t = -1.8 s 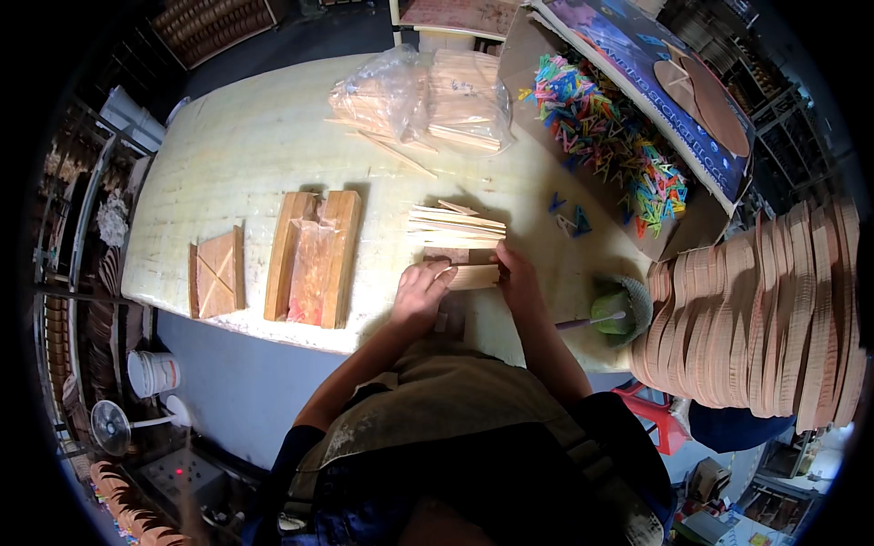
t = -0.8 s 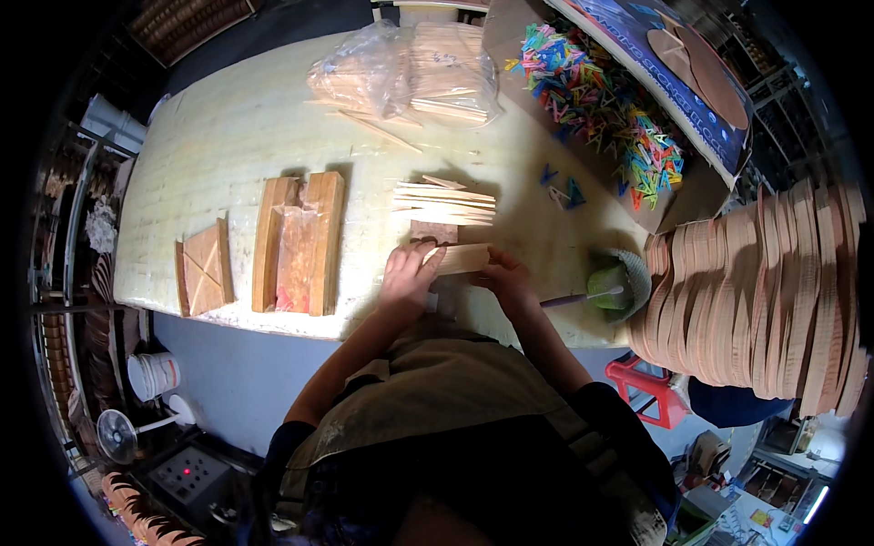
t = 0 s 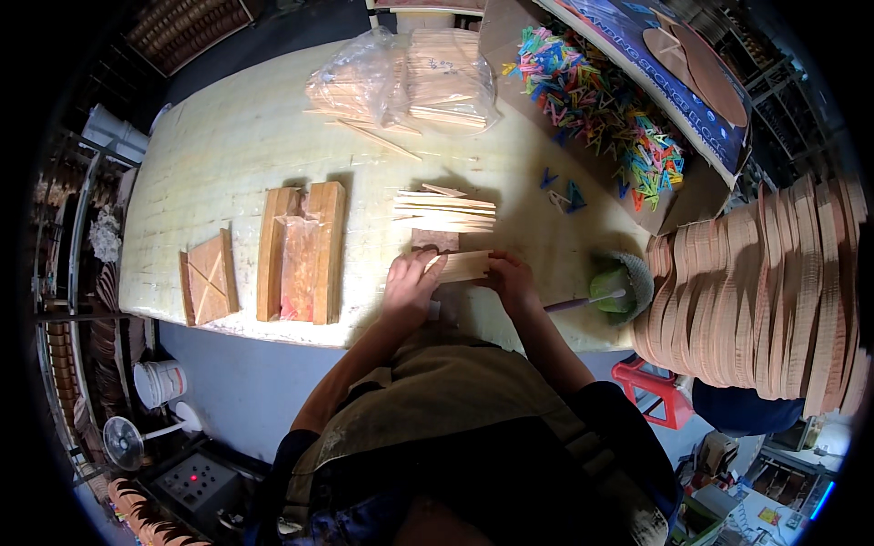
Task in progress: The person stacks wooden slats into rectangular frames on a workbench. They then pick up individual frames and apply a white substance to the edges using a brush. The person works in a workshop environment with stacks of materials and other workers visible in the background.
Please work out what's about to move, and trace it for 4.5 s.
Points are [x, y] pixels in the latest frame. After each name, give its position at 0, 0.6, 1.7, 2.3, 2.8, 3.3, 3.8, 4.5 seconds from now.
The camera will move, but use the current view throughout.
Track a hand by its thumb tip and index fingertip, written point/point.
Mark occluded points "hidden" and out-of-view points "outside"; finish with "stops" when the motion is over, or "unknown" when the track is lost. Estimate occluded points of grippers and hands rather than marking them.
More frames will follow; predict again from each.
bundle of short wooden slats: [449, 268] [447, 266] [445, 293] stops
bundle of short wooden slats: [445, 216] [445, 216] [445, 216] [445, 221] [447, 241] stops
left hand: [434, 284]/[443, 259] [433, 285]/[441, 258] [353, 269]/[364, 247] [416, 254]/[419, 236] [437, 254]/[439, 244] [435, 249]/[433, 246] [435, 243]/[438, 240] [432, 251]/[440, 239]
right hand: [492, 261]/[484, 255] [490, 234]/[484, 239] [487, 280]/[499, 247] [488, 230]/[483, 233] [484, 239]/[483, 245] [484, 235]/[483, 238] [485, 227]/[483, 227] [487, 223]/[484, 230]

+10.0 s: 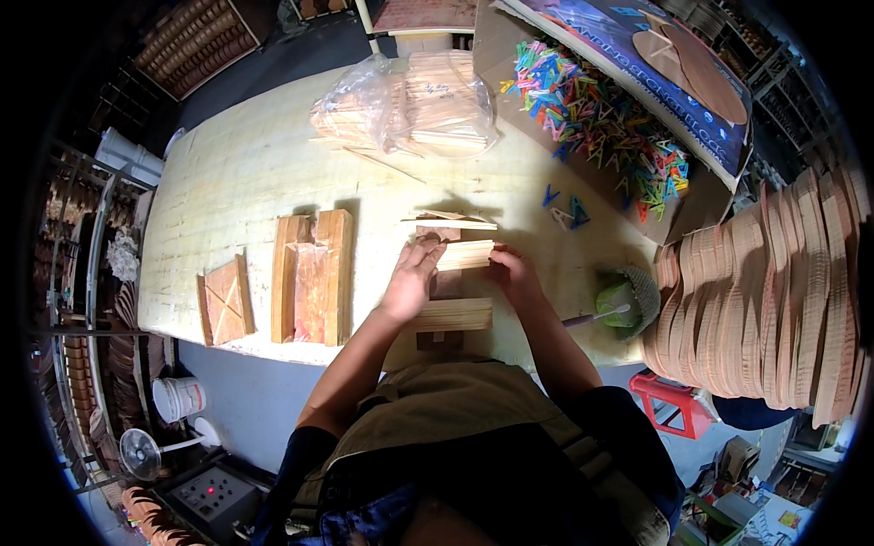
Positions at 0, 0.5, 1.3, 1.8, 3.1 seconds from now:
few loose wooden slats: [452, 221] [452, 221] [452, 221] [449, 219] [473, 209]
right hand: [495, 254]/[487, 246] [493, 260]/[484, 251] [497, 245]/[488, 246] [495, 220]/[488, 232] [506, 216]/[505, 211]

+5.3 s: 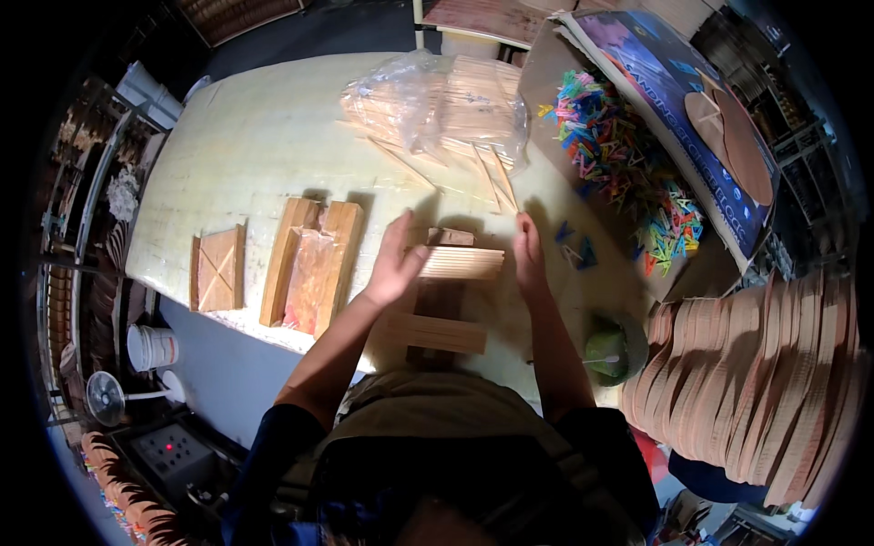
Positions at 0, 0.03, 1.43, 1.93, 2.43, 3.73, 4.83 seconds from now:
fanned bunch of long wooden slats: hidden hidden hidden hidden hidden [379, 104] [358, 139]
wooden channel jig: [310, 265] [310, 265] [302, 265] [287, 262] stops
left hand: [427, 255]/[423, 216] [413, 244]/[406, 212] [247, 282]/[239, 263] [289, 287]/[274, 257] [290, 288]/[279, 263] [293, 290]/[281, 267] [279, 285]/[267, 254]
right hand: [514, 235]/[515, 215] [519, 236]/[516, 216] [326, 303]/[364, 268] [414, 144]/[443, 137] [429, 122]/[446, 121] [390, 122]/[410, 105] [368, 207]/[397, 177]

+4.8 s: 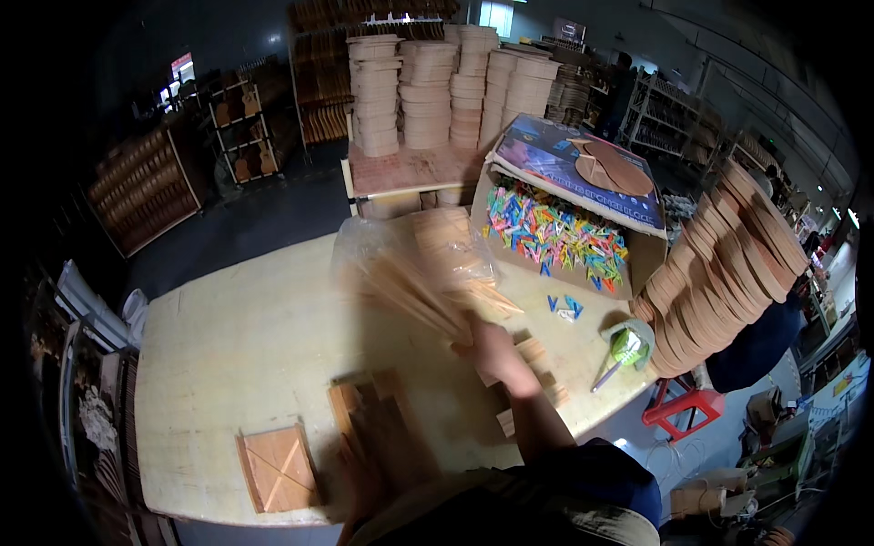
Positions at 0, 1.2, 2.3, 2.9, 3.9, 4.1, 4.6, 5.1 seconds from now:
fanned bunch of long wooden slats: [421, 300] [378, 404] stops
left hand: [371, 459]/[343, 438] [378, 460]/[372, 449] [384, 463]/[386, 454] [386, 462]/[387, 454] [384, 458]/[386, 448] stops
right hand: [448, 348]/[454, 319] [440, 430]/[441, 437] [442, 425]/[448, 433] [436, 404]/[433, 407] [451, 405]/[441, 416] [441, 418]/[438, 424] [439, 416]/[434, 419] [435, 400]/[432, 407]

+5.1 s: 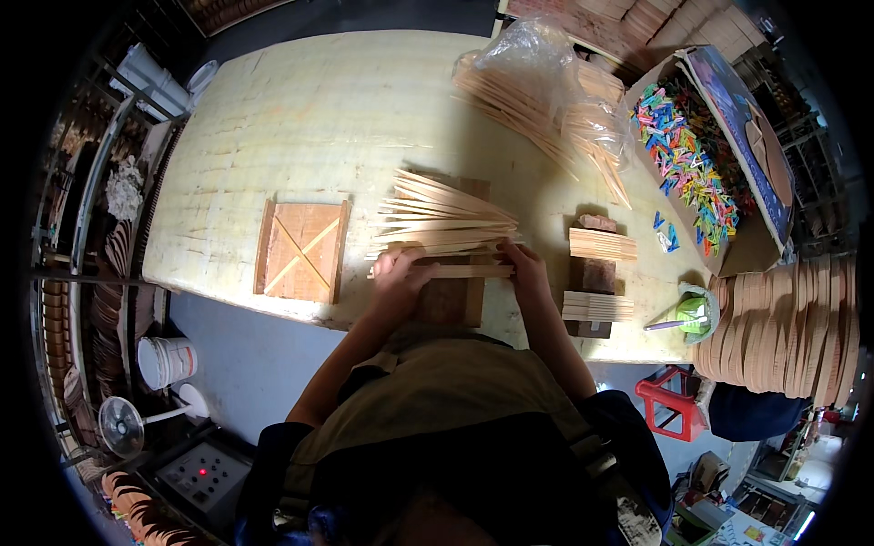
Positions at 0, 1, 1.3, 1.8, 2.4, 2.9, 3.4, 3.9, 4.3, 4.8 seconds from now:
right hand: [507, 242]/[498, 247] [507, 246]/[500, 254] [511, 249]/[505, 257] [510, 254]/[504, 256] [509, 243]/[501, 248] [509, 251]/[505, 254] [507, 249]/[504, 255] [513, 246]/[503, 248] [510, 247]/[507, 255] [519, 274]/[508, 266]

